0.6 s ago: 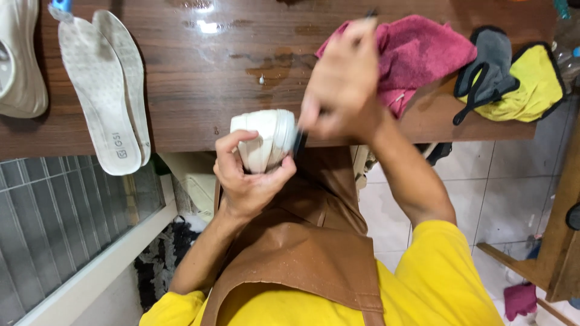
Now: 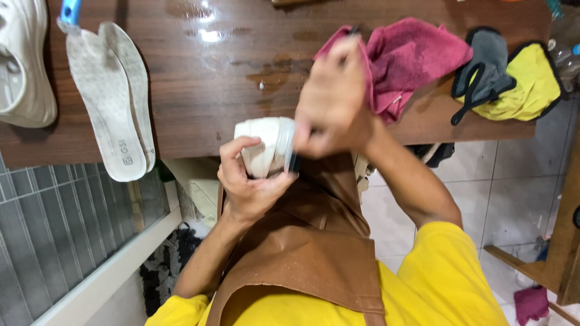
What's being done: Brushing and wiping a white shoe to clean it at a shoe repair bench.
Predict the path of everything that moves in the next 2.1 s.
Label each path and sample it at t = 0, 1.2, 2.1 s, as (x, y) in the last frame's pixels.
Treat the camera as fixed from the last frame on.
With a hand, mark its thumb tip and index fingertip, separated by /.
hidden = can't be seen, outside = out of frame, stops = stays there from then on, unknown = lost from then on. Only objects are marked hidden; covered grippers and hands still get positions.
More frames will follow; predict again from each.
black-handled brush: (321, 101) (316, 117) (318, 113)
left hand: (286, 161)/(255, 143) (297, 164)/(264, 159) (296, 166)/(263, 163)

